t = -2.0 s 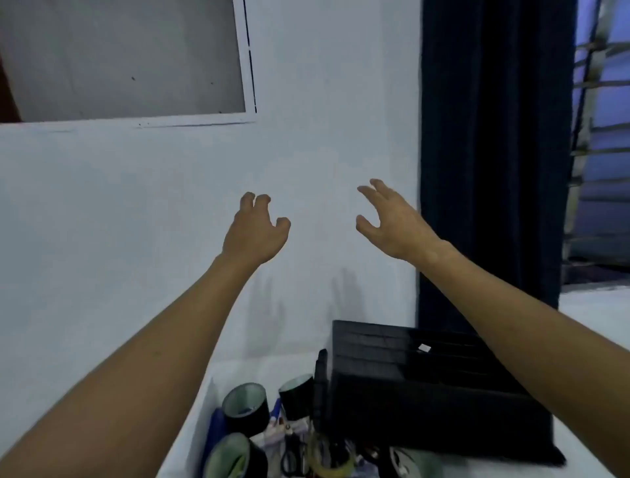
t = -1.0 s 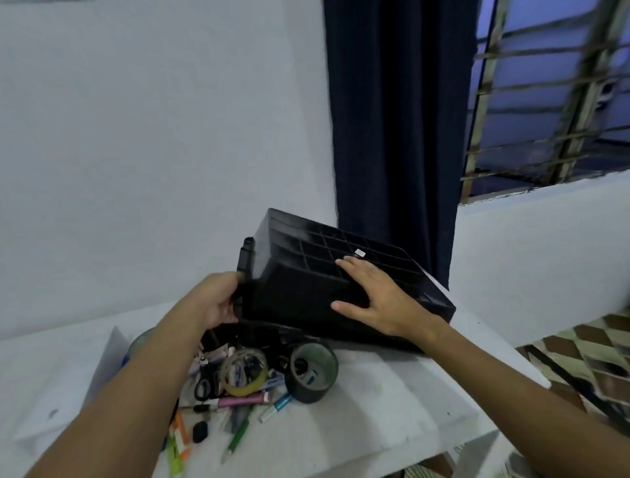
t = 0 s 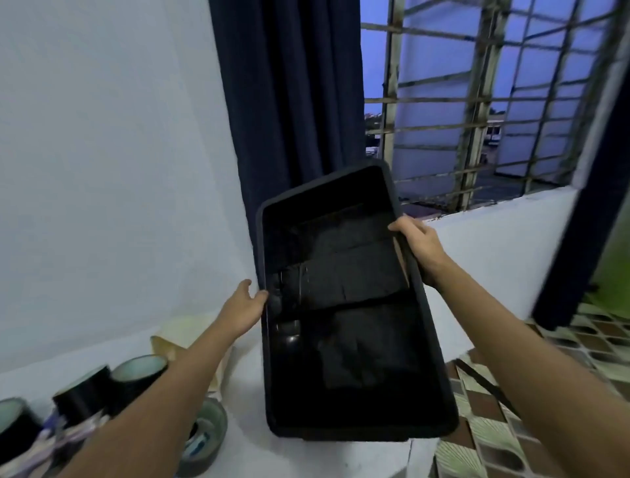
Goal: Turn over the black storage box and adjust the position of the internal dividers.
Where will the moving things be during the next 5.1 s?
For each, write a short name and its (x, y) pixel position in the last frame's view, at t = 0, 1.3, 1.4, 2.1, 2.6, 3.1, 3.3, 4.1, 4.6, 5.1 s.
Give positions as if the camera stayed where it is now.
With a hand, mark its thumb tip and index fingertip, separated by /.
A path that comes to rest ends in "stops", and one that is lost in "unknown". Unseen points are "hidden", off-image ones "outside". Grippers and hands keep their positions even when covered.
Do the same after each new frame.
black storage box: (346, 307) (325, 351) stops
black box divider: (340, 298) (312, 340) (315, 338) (314, 318) (314, 323) (306, 330) (304, 326) (304, 329) (305, 329) (300, 327)
left hand: (264, 290)/(253, 282) (309, 344)/(299, 315) (305, 348)/(299, 315) (293, 339)/(298, 302) (290, 341)/(297, 317) (264, 339)/(260, 331) (264, 339)/(259, 332) (264, 342)/(262, 334) (264, 344)/(263, 334) (271, 346)/(264, 321)
right hand: (388, 227)/(384, 225) (334, 317)/(328, 289) (331, 330)/(324, 291) (344, 311)/(333, 300) (350, 317)/(341, 312) (343, 328)/(344, 321) (338, 325)/(339, 313) (342, 327)/(343, 317) (337, 328)/(337, 315) (331, 325)/(329, 307)

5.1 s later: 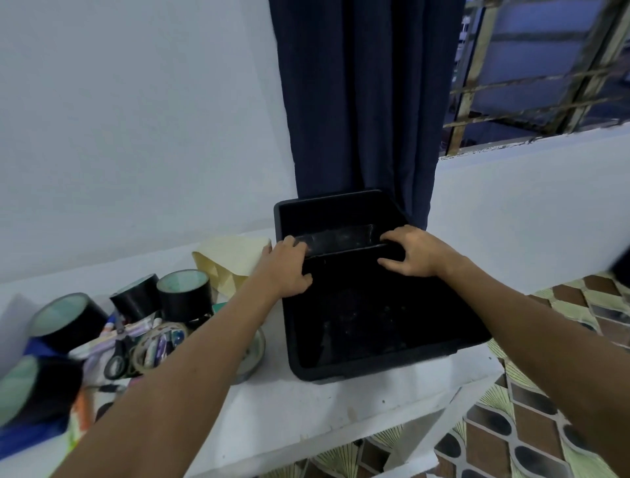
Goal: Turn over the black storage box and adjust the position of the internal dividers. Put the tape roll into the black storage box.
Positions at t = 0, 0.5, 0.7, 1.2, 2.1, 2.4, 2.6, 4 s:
black storage box: (372, 288) (393, 296) (411, 292) (405, 272) (391, 264) stops
black box divider: (345, 260) (361, 271) (409, 261) (405, 260) (384, 260) (387, 255) (387, 255) hidden
left hand: (312, 276)/(305, 249) (403, 387)/(386, 341) (364, 336)/(378, 323) (399, 333)/(380, 323) (392, 229)/(393, 257) (400, 255)/(398, 269) (396, 256)/(397, 270) (216, 231)/(220, 235)
right hand: (380, 261)/(380, 241) (408, 254)/(420, 237) (446, 259)/(463, 244) (472, 282)/(467, 296) (400, 263)/(397, 273) (392, 262)/(390, 271) (390, 264)/(386, 272) (239, 237)/(231, 241)

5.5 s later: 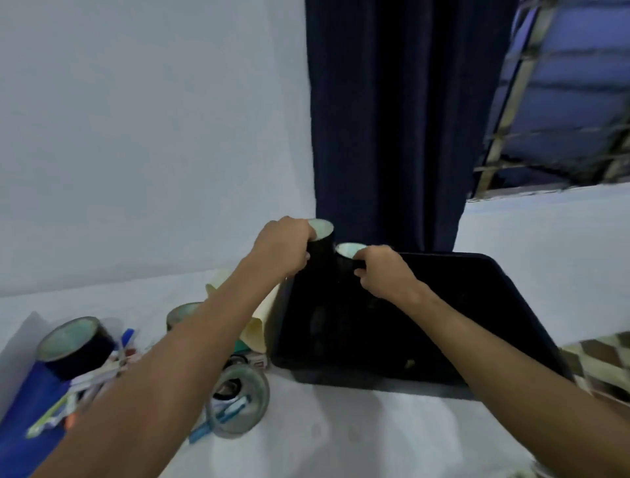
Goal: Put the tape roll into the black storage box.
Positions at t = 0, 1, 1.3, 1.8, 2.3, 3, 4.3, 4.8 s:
black tape roll: (317, 239) (330, 278) (332, 277) (326, 276) stops
black tape roll: (349, 259) (364, 279) (357, 278) (364, 281) stops
black tape roll: (76, 347) (76, 347) (76, 347) (96, 351) (81, 333) (323, 278) (318, 320) (318, 320)
black tape roll: (183, 317) (183, 317) (183, 317) (189, 329) (178, 327) (359, 296) hidden (372, 320)
left hand: (305, 250)/(311, 243) (321, 287)/(322, 291) (319, 285)/(321, 277) (113, 311)/(107, 290) (71, 345)/(78, 332) (312, 286)/(315, 283) (279, 303)/(282, 292) (135, 390)/(128, 405)
right hand: (356, 270)/(355, 258) (377, 291)/(375, 292) (350, 281)/(356, 276) (182, 318)/(192, 308) (181, 328)/(193, 320) (360, 319)/(361, 315) (302, 325)/(313, 315) (241, 359)/(240, 355)

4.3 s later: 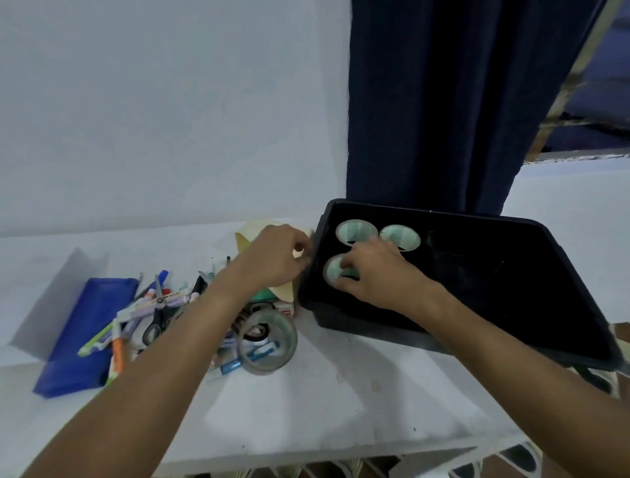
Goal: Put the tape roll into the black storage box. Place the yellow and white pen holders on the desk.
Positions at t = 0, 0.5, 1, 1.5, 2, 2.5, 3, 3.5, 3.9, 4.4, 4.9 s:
dark gray tape roll: (267, 341) (269, 339) (311, 218) (387, 229) (388, 222) stops
thin yellowish tape roll: hidden (198, 323) (252, 240) (369, 267) (371, 264) (373, 258) stops
yellow pen holder: (261, 251) (261, 251) (261, 251) (261, 251) (261, 251) (261, 251) (261, 251) (268, 245) (252, 197) (263, 204) (265, 205)
left hand: (309, 254)/(312, 243) (171, 326)/(165, 338) (228, 237)/(217, 246) (353, 254)/(342, 260) (350, 254)/(348, 263) (337, 231)/(334, 239) (236, 239)/(256, 213) (257, 228)/(263, 219) (236, 207)/(245, 213) (247, 202)/(250, 218) (233, 196)/(234, 207)
right hand: (332, 277)/(343, 269) (269, 305)/(269, 302) (340, 210)/(338, 221) (413, 227)/(411, 230) (410, 219)/(408, 227) (392, 206)/(402, 205) (264, 248)/(287, 227) (280, 234)/(275, 219) (263, 189)/(290, 176) (268, 204)/(275, 198) (263, 203)/(278, 178)

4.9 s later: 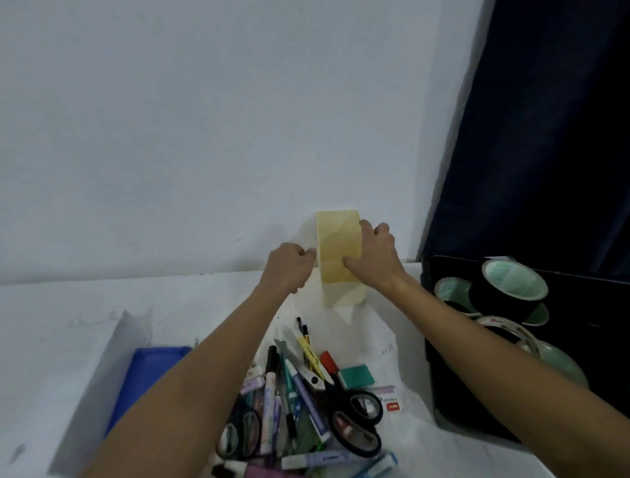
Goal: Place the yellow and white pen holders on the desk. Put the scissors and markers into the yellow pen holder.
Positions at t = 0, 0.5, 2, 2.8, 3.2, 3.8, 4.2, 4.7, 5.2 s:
white pen holder: (74, 399) (74, 399) (274, 234) (257, 242) (258, 239) (253, 237) (248, 225) stops
small black scissors: (240, 426) (240, 426) (240, 426) (240, 426) (240, 426) (240, 426) (240, 426) (236, 408) (227, 378)
large black scissors: (345, 409) (345, 409) (345, 409) (345, 409) (345, 409) (345, 409) (345, 409) (330, 407) (322, 376)
left hand: (312, 249)/(309, 260) (87, 318)/(66, 312) (265, 260)/(233, 228) (242, 235)/(226, 183) (246, 234)/(244, 231) (237, 237)/(225, 234) (242, 324)/(236, 317) (256, 425)/(226, 419) (221, 374)/(222, 361)
right hand: (346, 257)/(362, 226) (145, 334)/(152, 324) (298, 216)/(285, 213) (276, 243)/(262, 229) (281, 242)/(267, 230) (267, 250)/(277, 226) (273, 332)/(282, 314) (352, 464)/(322, 394) (316, 401)/(316, 363)

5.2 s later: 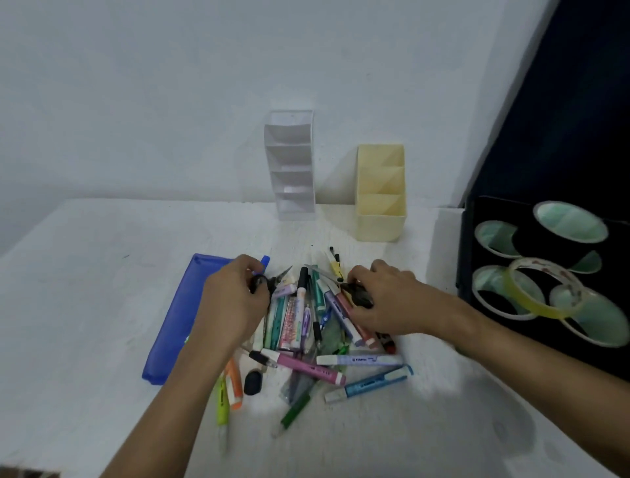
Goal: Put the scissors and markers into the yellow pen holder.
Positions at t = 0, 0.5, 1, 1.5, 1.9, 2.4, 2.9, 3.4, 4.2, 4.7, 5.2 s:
small black scissors: (266, 282) (333, 133) (369, 150) (375, 157) (379, 160) stops
large black scissors: (351, 290) (425, 121) (400, 137) (380, 137) (373, 138) stops
blue-capped marker: (263, 264) (263, 264) (263, 264) (263, 264) (263, 264) (263, 264) (259, 275) (258, 231) (368, 176) (366, 169) (362, 183)
black-capped white marker: (299, 306) (299, 306) (299, 306) (299, 306) (299, 306) (299, 306) (299, 315) (297, 279) (392, 169) (373, 180) (366, 187)
left hand: (261, 277)/(262, 268) (330, 105)/(335, 104) (373, 130)/(370, 118) (373, 131)/(369, 138) (353, 144)/(360, 143) (268, 260)/(274, 248) (255, 269)/(249, 267) (260, 225)/(257, 227) (365, 172)/(358, 175) (370, 177)/(369, 162) (346, 191)/(351, 168)
right hand: (344, 310)/(346, 281) (423, 113)/(419, 121) (398, 133)/(406, 141) (383, 116)/(388, 142) (383, 155)/(379, 165) (317, 275)/(312, 270) (309, 311)/(288, 305) (296, 286)/(287, 284) (394, 168)/(389, 169) (374, 179)/(371, 178) (366, 186)/(368, 183)

